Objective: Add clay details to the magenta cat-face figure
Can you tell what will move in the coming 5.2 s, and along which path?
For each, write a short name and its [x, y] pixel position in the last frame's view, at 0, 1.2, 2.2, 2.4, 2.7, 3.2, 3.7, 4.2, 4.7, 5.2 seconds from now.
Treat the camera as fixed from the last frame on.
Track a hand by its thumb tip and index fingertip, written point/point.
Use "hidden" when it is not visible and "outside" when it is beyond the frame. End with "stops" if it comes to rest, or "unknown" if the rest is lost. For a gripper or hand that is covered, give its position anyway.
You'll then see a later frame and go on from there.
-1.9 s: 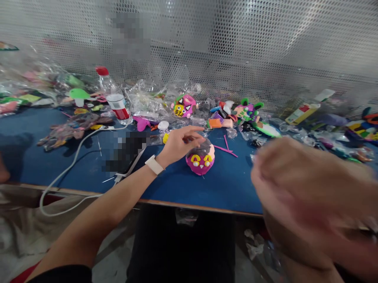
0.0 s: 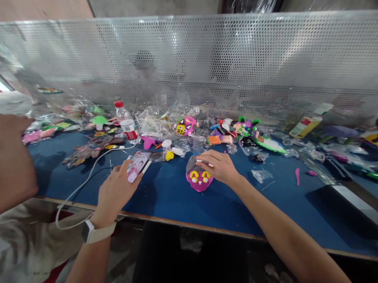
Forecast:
left hand: [140, 172]/[133, 162] [194, 160]/[192, 153] [200, 154]/[202, 156] [201, 155]/[202, 155] [201, 155]/[202, 156] [203, 159]/[204, 159] [206, 167]/[203, 162] [201, 162]/[203, 162] stops
right hand: [197, 162]/[196, 160] [201, 158]/[195, 157] [203, 155]/[199, 154] [204, 154]/[202, 154] [203, 154]/[199, 154] [203, 157]/[197, 155] stops

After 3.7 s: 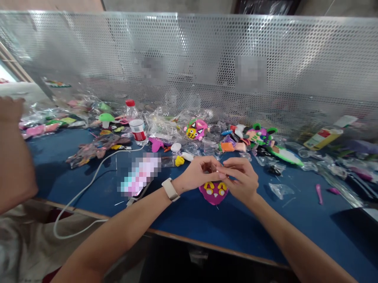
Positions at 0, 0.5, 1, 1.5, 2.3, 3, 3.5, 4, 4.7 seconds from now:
left hand: [229, 179]/[222, 173] [224, 174]/[223, 172] [225, 175]/[220, 171] [225, 173]/[221, 172] [225, 170]/[221, 172] [225, 170]/[221, 170] [224, 171]/[221, 169] [225, 173]/[220, 171] [224, 169]/[221, 169]

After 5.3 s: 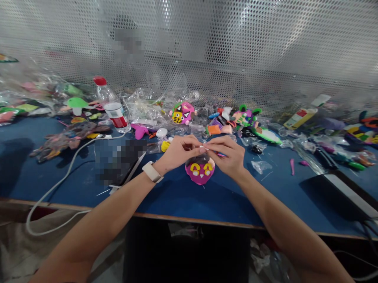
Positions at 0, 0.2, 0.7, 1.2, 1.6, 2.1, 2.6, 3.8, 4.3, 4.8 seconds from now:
thin white clay strip: [202, 146] [202, 146] [202, 170] [198, 195] [200, 189] [200, 188] [201, 183] stops
left hand: [208, 150]/[205, 151] [208, 149]/[204, 152] [206, 172]/[202, 175] [198, 199]/[203, 196] [197, 191]/[202, 189] [196, 190]/[200, 188] [196, 191]/[200, 191] [195, 192]/[203, 187] stops
right hand: [207, 148]/[202, 147] [205, 149]/[202, 148] [204, 174]/[201, 172] [204, 198]/[200, 199] [205, 191]/[200, 191] [205, 189]/[201, 189] [206, 184]/[202, 184] [208, 183]/[205, 184] [209, 181]/[206, 183] [208, 185]/[205, 188]

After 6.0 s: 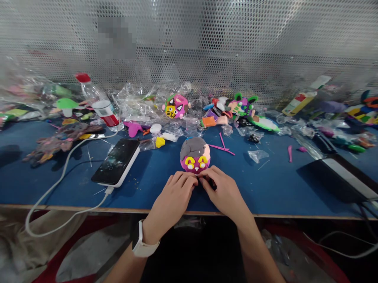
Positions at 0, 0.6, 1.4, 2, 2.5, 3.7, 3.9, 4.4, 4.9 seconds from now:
white clay in clear plastic wrapper: [169, 137] [176, 138] [186, 139] [184, 139] stops
left hand: [193, 187]/[197, 187] [171, 141]/[173, 140] [183, 132]/[188, 133] [194, 141]/[192, 132] [191, 143]/[191, 130] [192, 142]/[191, 130] [193, 144]/[193, 131] stops
right hand: [202, 178]/[198, 180] [203, 180]/[201, 184] [193, 137]/[190, 133] [195, 138]/[191, 134] [189, 141]/[190, 137] [193, 139]/[195, 141] [194, 138]/[196, 141] [194, 137]/[194, 142] [194, 141]/[191, 139]

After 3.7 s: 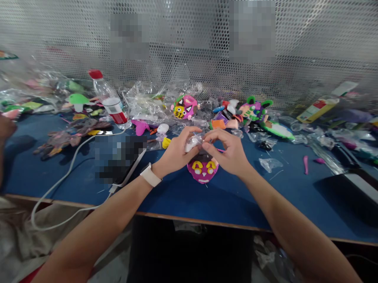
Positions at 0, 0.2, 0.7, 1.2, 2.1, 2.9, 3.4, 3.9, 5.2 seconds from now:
white clay in clear plastic wrapper: [193, 143] [194, 145] [196, 145] [195, 144] [194, 147] [195, 153] [194, 150] [190, 144] [195, 150]
left hand: [201, 146]/[201, 132] [203, 147]/[203, 133] [203, 149]/[204, 135] [205, 149]/[203, 132] [209, 160]/[207, 135] [207, 166]/[209, 131] [205, 148]/[207, 129] [203, 145]/[204, 129] [207, 157]/[205, 136]
right hand: [204, 142]/[205, 145] [205, 141]/[206, 144] [206, 140]/[205, 146] [205, 145]/[202, 142] [203, 151]/[200, 148] [199, 159]/[196, 153] [205, 150]/[206, 155] [223, 131]/[222, 127] [206, 145]/[205, 144]

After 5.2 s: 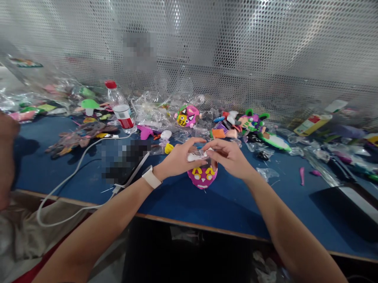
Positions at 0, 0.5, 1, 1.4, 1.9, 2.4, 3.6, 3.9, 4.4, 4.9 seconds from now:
white clay in clear plastic wrapper: [196, 156] [195, 158] [194, 156] [193, 153] [193, 155] [194, 154] [192, 153] [177, 138] hidden hidden
small pinch of white clay: hidden hidden [214, 150] [211, 150] [209, 151] [206, 152] [207, 149] [217, 140] [221, 137] [217, 144]
left hand: [207, 163]/[205, 143] [207, 165]/[207, 142] [208, 165]/[206, 143] [208, 164]/[204, 141] [208, 165]/[205, 142] [207, 163]/[203, 145] [205, 156]/[198, 157] [191, 134]/[187, 142] [172, 129]/[171, 131] [186, 138]/[187, 130]
right hand: [207, 152]/[205, 151] [206, 159]/[202, 160] [214, 153]/[216, 146] [214, 150]/[208, 148] [212, 147]/[208, 141] [208, 149]/[203, 143] [209, 146]/[204, 140] [219, 136]/[213, 136] [221, 134]/[216, 132] [211, 142]/[207, 143]

